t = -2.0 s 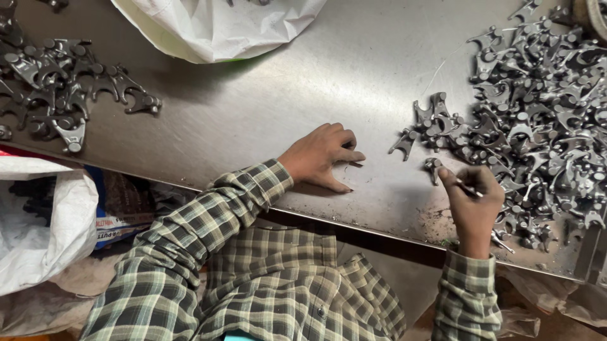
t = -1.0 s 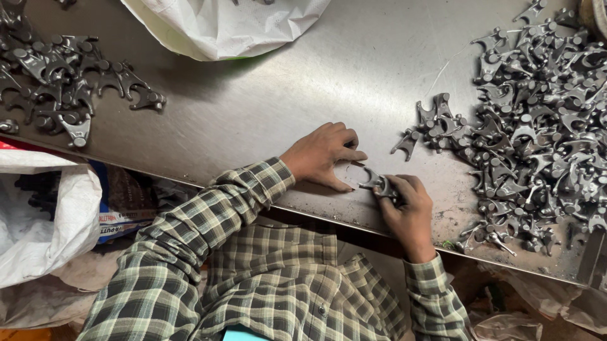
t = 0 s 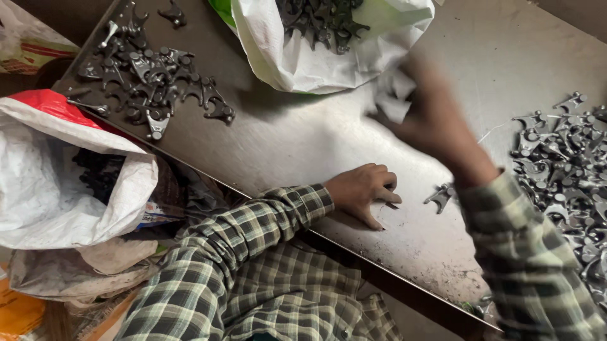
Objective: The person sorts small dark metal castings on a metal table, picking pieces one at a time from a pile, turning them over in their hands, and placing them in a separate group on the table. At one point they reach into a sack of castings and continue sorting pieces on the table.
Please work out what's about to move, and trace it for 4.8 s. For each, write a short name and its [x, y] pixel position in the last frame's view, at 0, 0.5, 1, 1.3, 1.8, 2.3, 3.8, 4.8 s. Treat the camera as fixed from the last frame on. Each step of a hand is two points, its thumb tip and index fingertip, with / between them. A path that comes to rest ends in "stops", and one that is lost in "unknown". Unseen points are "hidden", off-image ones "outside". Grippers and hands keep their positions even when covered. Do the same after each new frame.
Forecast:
forked metal casting: [440, 197] [440, 197] [413, 232] [401, 221] [383, 206] hidden hidden hidden
forked metal casting: [461, 164] [461, 164] [461, 164] [461, 164] [461, 164] [461, 164] [461, 164] [375, 219]
left hand: [387, 237]/[405, 204] [373, 244]/[388, 213] [371, 236]/[386, 207] [368, 225]/[383, 196] [360, 213]/[377, 186] [360, 207]/[374, 180] [354, 211]/[369, 185] [351, 222]/[366, 196]
right hand: [366, 115]/[387, 45] [445, 210]/[429, 192] [405, 239]/[418, 227] [400, 227]/[410, 215] [380, 210]/[388, 200] [425, 174]/[442, 164] [412, 173]/[415, 177] [376, 228]/[383, 211]

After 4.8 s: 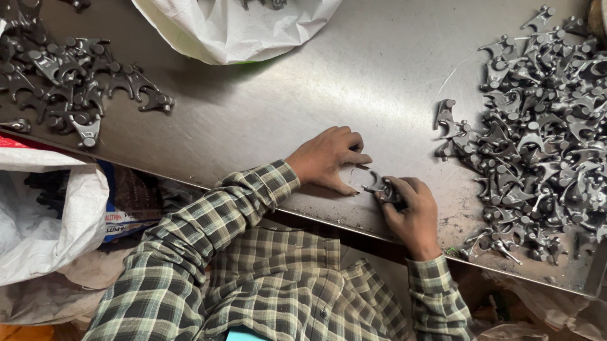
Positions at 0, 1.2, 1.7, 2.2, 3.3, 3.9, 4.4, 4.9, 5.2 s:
white and green sack of castings: [236, 23] [236, 23] [236, 23] [236, 23] [236, 23] [236, 23] [236, 23] outside outside
forked metal casting: [448, 149] [408, 188] [384, 193] [380, 188] hidden hidden hidden hidden hidden
left hand: [354, 195]/[367, 162] [356, 201]/[368, 167] [353, 196]/[366, 163] [351, 195]/[365, 160] [348, 169]/[363, 132] [345, 158]/[357, 115] outside outside [207, 2]/outside
right hand: [384, 197]/[389, 177] [404, 194]/[408, 179] [387, 203]/[385, 189] [390, 199]/[385, 183] [355, 156]/[364, 129] [354, 162]/[366, 151] [359, 167]/[367, 159] [360, 175]/[367, 167] [359, 176]/[365, 168]

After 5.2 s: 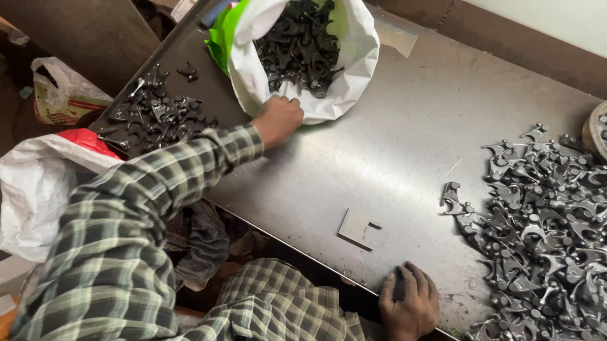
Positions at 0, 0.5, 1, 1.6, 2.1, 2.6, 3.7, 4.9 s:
notched metal gauge plate: [358, 229] [358, 229] [364, 238] [369, 232] [369, 234] [367, 235] [349, 239] [348, 236]
white and green sack of castings: [299, 55] [308, 96] stops
bunch of forked metal castings: [509, 166] [509, 166] [537, 174] [470, 182] [427, 210] [425, 198] stops
forked metal casting: hidden hidden hidden hidden hidden [401, 248] [377, 253] hidden
left hand: [297, 119]/[296, 110] [340, 212]/[352, 176] [357, 265]/[373, 230] [365, 259]/[379, 224] [362, 263]/[378, 226] [361, 259]/[378, 227] [345, 267]/[362, 229] [348, 264]/[366, 227]
right hand: [395, 273]/[401, 266] [398, 264]/[408, 258] [534, 113]/[563, 126] [426, 144]/[461, 131] [421, 202]/[426, 188] [399, 258]/[408, 234] [383, 264]/[387, 247] [413, 233]/[395, 223]

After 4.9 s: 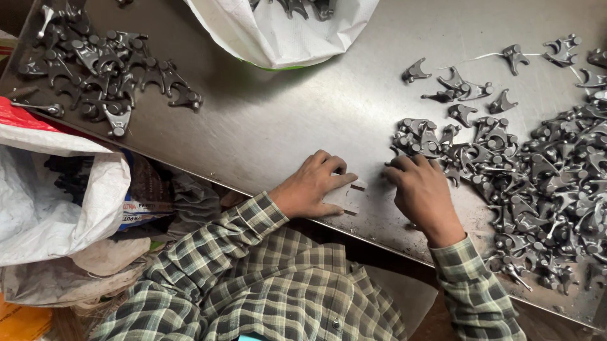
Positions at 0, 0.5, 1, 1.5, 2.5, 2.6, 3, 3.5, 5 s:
forked metal casting: [394, 167] [382, 205] [367, 201] hidden hidden hidden hidden hidden hidden
forked metal casting: hidden hidden hidden [423, 219] [364, 197] [369, 201] hidden hidden hidden
forked metal casting: hidden [426, 176] [426, 176] [426, 176] [426, 176] [426, 176] [426, 177] [405, 201] hidden
right hand: [404, 179]/[385, 170] [385, 213]/[393, 194] [370, 209]/[377, 194] [426, 228]/[437, 223] [362, 208]/[370, 188] [368, 211]/[376, 191] [421, 190]/[434, 184] [396, 209]/[410, 201] [432, 189]/[445, 175]

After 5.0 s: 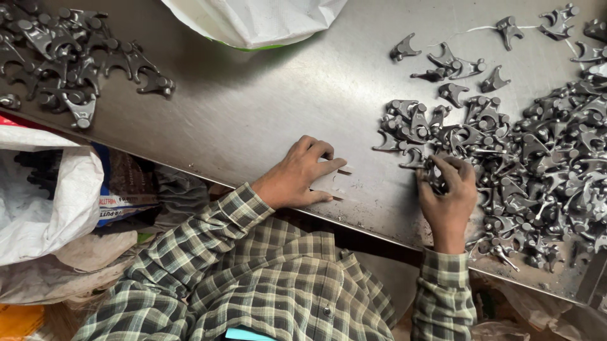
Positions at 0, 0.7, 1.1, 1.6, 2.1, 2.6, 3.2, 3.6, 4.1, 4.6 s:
notched metal gauge plate: [327, 183] [327, 183] [328, 180] [334, 179] [334, 176] stops
forked metal casting: [432, 172] [359, 186] [392, 194] hidden hidden hidden hidden hidden hidden hidden
forked metal casting: [387, 142] [387, 142] [387, 142] [387, 142] [387, 142] [392, 142] [385, 176] [365, 177] hidden hidden
forked metal casting: hidden hidden hidden hidden hidden hidden hidden hidden [419, 146] [396, 165]
left hand: [328, 203]/[343, 164] [329, 202]/[344, 162] [329, 199]/[345, 159] [334, 196]/[349, 158] [335, 191]/[350, 151] [335, 190]/[345, 147] [334, 194]/[343, 151] [334, 192]/[344, 150] stops
right hand: [421, 175]/[435, 161] [365, 205]/[373, 177] [385, 200]/[388, 184] [546, 218]/[520, 175] [501, 53]/[477, 14] [396, 149]/[403, 136] [384, 185]/[393, 170] [367, 188]/[374, 171] [409, 166]/[409, 155] [381, 164]/[394, 154]

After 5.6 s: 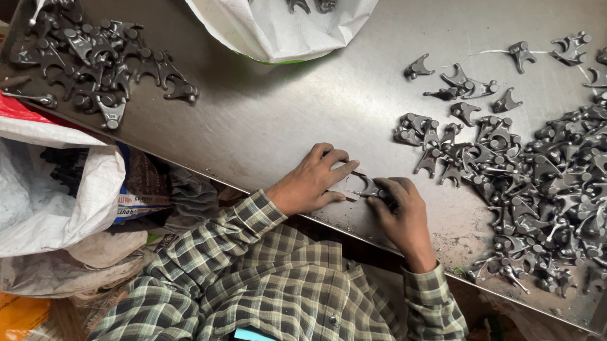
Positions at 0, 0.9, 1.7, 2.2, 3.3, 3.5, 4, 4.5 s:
forked metal casting: [428, 161] [417, 192] [374, 193] hidden hidden hidden hidden hidden
forked metal casting: hidden hidden hidden [478, 188] [400, 204] [373, 189] [389, 201] hidden
right hand: [371, 200]/[379, 179] [429, 189]/[428, 174] [377, 202]/[383, 182] [469, 187]/[482, 181] [401, 211]/[413, 198] [376, 198]/[385, 184] [382, 208]/[390, 200] [411, 6]/outside

